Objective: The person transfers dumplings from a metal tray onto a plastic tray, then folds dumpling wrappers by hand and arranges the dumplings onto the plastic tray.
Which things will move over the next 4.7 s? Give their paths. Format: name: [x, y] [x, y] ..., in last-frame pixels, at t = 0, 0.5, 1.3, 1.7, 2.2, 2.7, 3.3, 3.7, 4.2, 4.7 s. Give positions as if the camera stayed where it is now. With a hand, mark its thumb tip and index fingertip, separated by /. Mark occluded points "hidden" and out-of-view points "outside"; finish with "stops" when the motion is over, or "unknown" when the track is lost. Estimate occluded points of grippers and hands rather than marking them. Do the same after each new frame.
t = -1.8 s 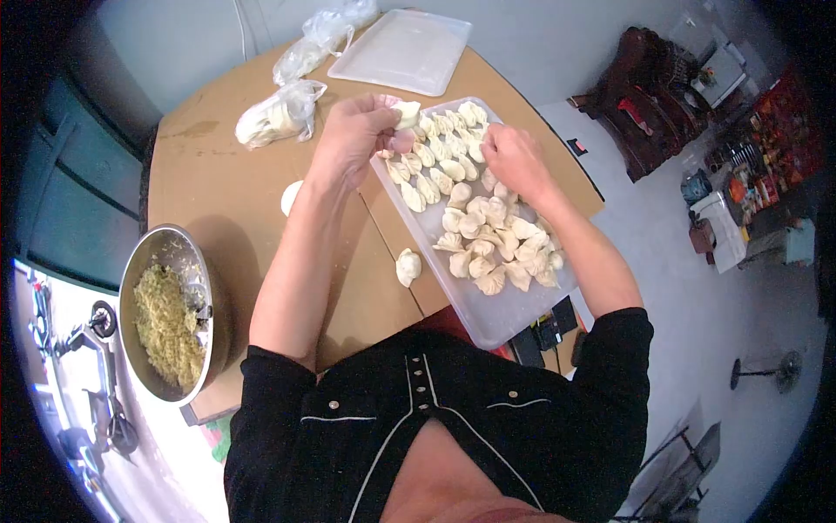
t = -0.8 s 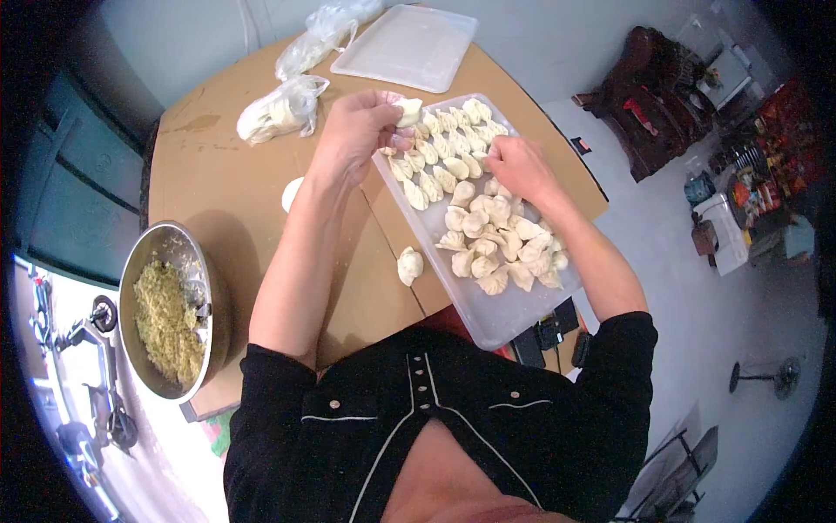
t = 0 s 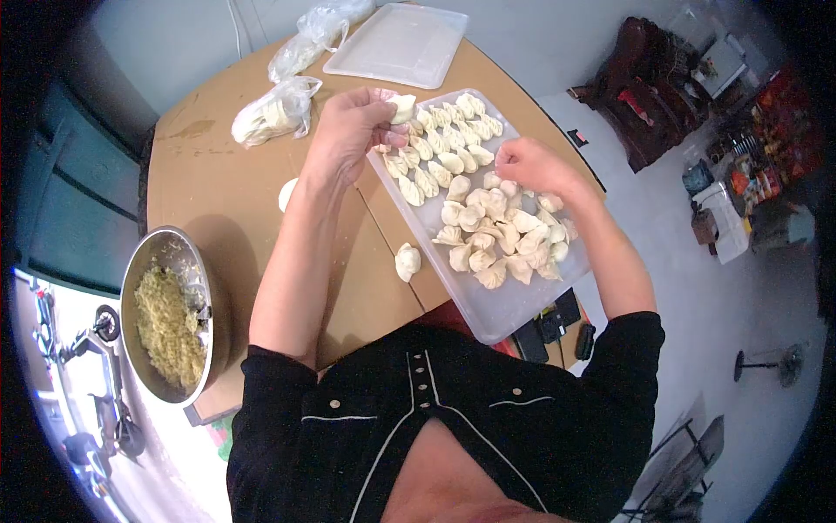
white pleated dumpling: [401, 107] [400, 108] [397, 107] [396, 106] [396, 105] [407, 111] [412, 105] [412, 107] [419, 112] [457, 141]
small white dumpling: [492, 179] [501, 177] [502, 151] [501, 149] [488, 144] [488, 145] [490, 147] [487, 147] [489, 148] hidden
left hand: [390, 104]/[397, 103] [388, 102]/[395, 103] [385, 103]/[392, 102] [384, 101]/[391, 101] [383, 102]/[390, 101] [394, 107]/[402, 107] [404, 108]/[412, 106] [404, 110]/[410, 108] [409, 108]/[417, 110] [443, 133]/[447, 132]
right hand: [497, 170]/[503, 171] [509, 181]/[504, 169] [509, 146]/[502, 143] [502, 150]/[508, 139] [495, 151]/[496, 144] [493, 148]/[501, 141] [498, 156]/[507, 155] [497, 153]/[506, 153] [497, 154]/[507, 155] [478, 137]/[478, 136]

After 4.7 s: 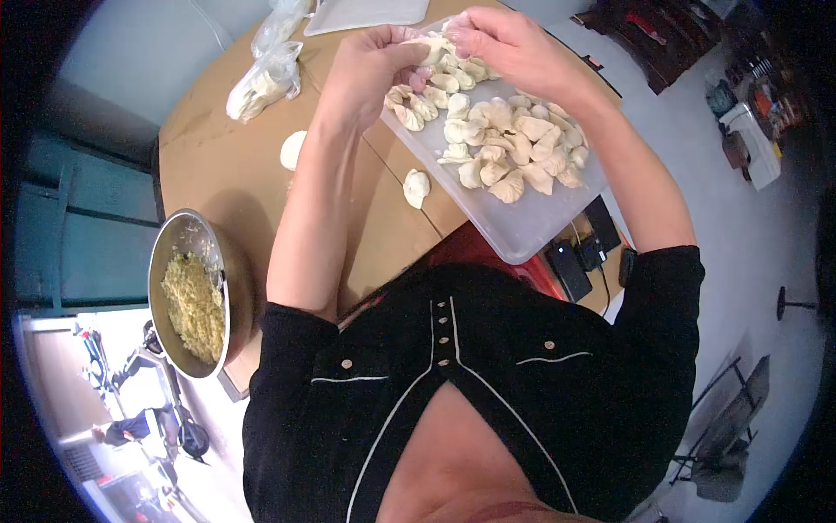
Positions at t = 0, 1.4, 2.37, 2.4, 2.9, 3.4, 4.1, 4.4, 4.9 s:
white pleated dumpling: [435, 48] [506, 55] [496, 60] [496, 60] [511, 59] hidden hidden hidden hidden
left hand: [419, 46]/[424, 45] [407, 35]/[413, 38] [400, 30]/[410, 38] [401, 28]/[410, 37] [415, 40]/[426, 48] [442, 45]/[459, 48] [437, 40]/[444, 31] [439, 39]/[440, 24] [451, 51]/[449, 38]
right hand: [452, 38]/[456, 41] [519, 48]/[521, 49] [529, 63]/[535, 63] [529, 67]/[536, 67] [511, 49]/[512, 52] [474, 36]/[459, 29] [468, 39]/[459, 33] [467, 40]/[458, 38] [479, 38]/[483, 45]

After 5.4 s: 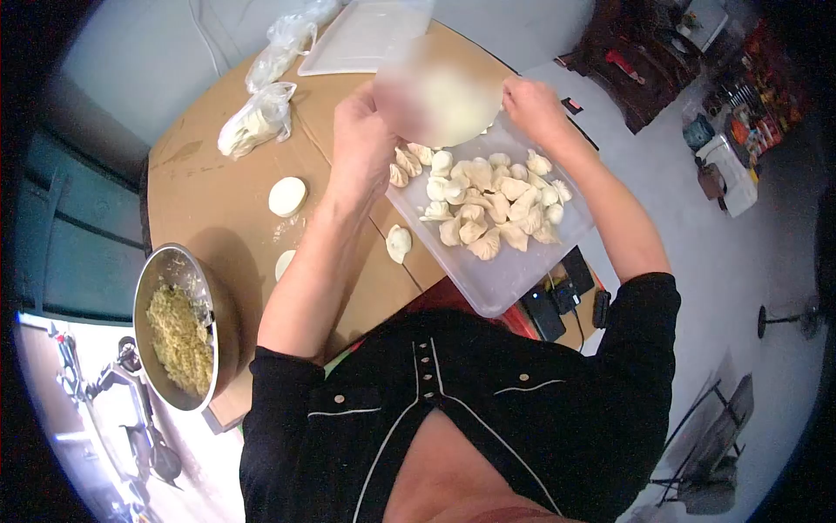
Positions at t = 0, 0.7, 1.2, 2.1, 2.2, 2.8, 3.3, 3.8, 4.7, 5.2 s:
left hand: [405, 97]/[413, 91] [367, 80]/[379, 79] [357, 75]/[369, 74] [332, 61]/[348, 62] [334, 62]/[345, 66] [321, 58]/[343, 57] [404, 118]/[403, 121] [436, 135]/[434, 134] [451, 123]/[455, 120] [452, 119]/[461, 115]
right hand: [500, 95]/[508, 96] [486, 104]/[492, 102] [486, 104]/[496, 105] [446, 126]/[462, 107] [440, 129]/[453, 108] [436, 126]/[450, 112] [510, 119]/[512, 119] [495, 105]/[500, 108] [485, 113]/[487, 113] [492, 106]/[493, 106]

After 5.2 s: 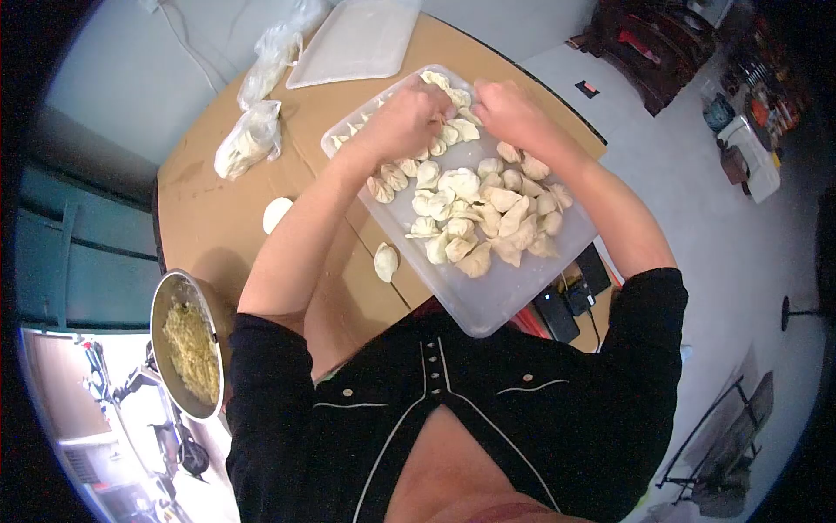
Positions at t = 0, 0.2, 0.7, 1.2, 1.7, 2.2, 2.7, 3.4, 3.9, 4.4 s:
small white dumpling: hidden hidden hidden hidden [428, 174] [428, 174] [456, 154] [495, 127] [478, 134] [488, 138]
left hand: [434, 126]/[443, 120] [412, 121]/[424, 112] [419, 135]/[433, 127] [421, 131]/[428, 129] [407, 131]/[415, 126] [410, 142]/[422, 137] [412, 177]/[427, 167] [418, 203]/[418, 199] [380, 195]/[391, 183] [400, 217]/[420, 195]
right hand: [479, 106]/[481, 106] [473, 124]/[479, 123] [472, 121]/[478, 120] [459, 128]/[464, 125] [465, 118]/[481, 116] [493, 134]/[502, 131] [468, 187]/[463, 169] [497, 134]/[490, 127] [483, 134]/[474, 122] [455, 227]/[437, 206]

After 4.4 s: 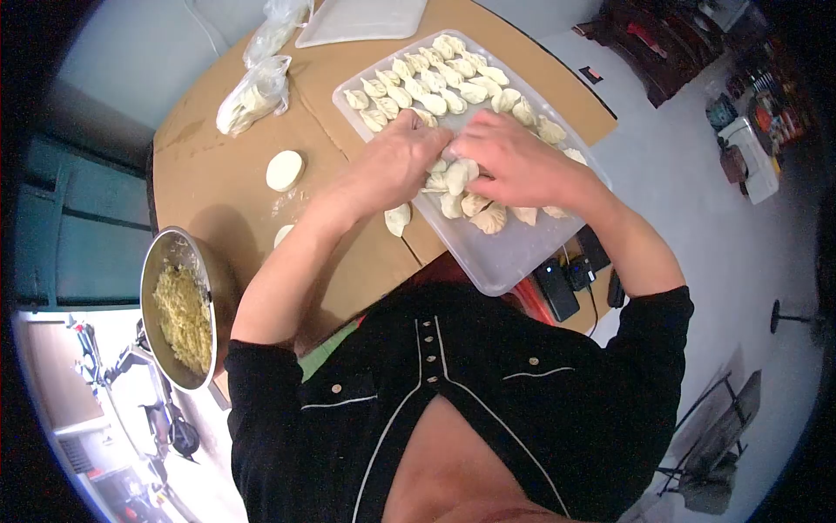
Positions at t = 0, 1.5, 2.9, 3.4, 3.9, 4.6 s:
white folded dumpling: hidden [400, 158] [362, 171] [358, 180] [362, 179] [373, 159]
left hand: [416, 168]/[438, 147] [388, 169]/[396, 155] [357, 178]/[366, 155] [359, 190]/[358, 165] [362, 189]/[359, 164] [363, 194]/[367, 152]
right hand: [474, 180]/[456, 157] [428, 173]/[437, 156] [430, 161]/[427, 149] [422, 162]/[422, 151] [416, 165]/[432, 158] [384, 169]/[397, 153]

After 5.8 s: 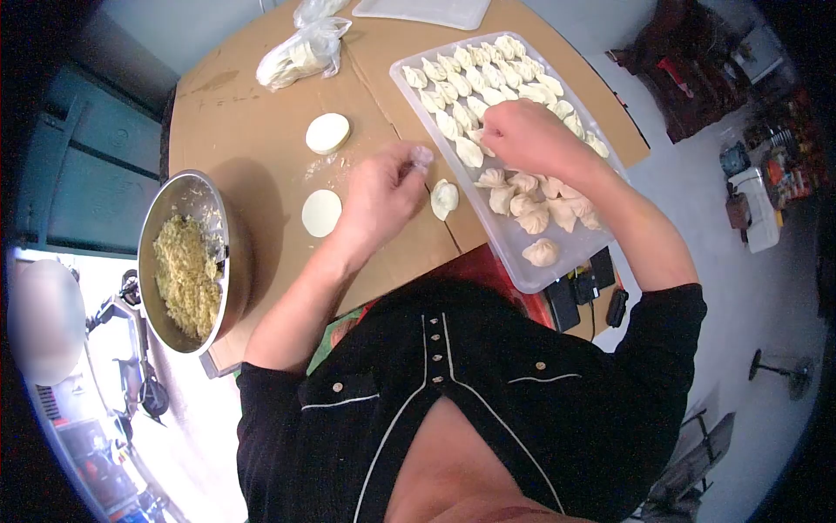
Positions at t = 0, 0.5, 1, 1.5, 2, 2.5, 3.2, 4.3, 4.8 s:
plump white dumpling: [444, 199] [449, 194] [451, 162] [450, 161] [447, 161] [446, 161] [445, 160] [505, 115] [525, 101]
beige dumpling: hidden [522, 140] [517, 141] [520, 129] [511, 128] [500, 126] [501, 127] hidden hidden
left hand: [418, 175]/[424, 164] [450, 210]/[442, 184] [440, 166]/[454, 146] [447, 165]/[456, 146] [443, 162]/[455, 147] [441, 162]/[453, 147] [442, 159]/[451, 146] [498, 114]/[500, 99] [466, 94]/[466, 76]
right hand: [492, 136]/[503, 138] [530, 122]/[542, 123] [519, 144]/[525, 128] [518, 126]/[519, 121] [522, 118]/[527, 117] [503, 123]/[518, 124] [507, 134]/[516, 125] [521, 119]/[528, 123] [535, 99]/[546, 105]

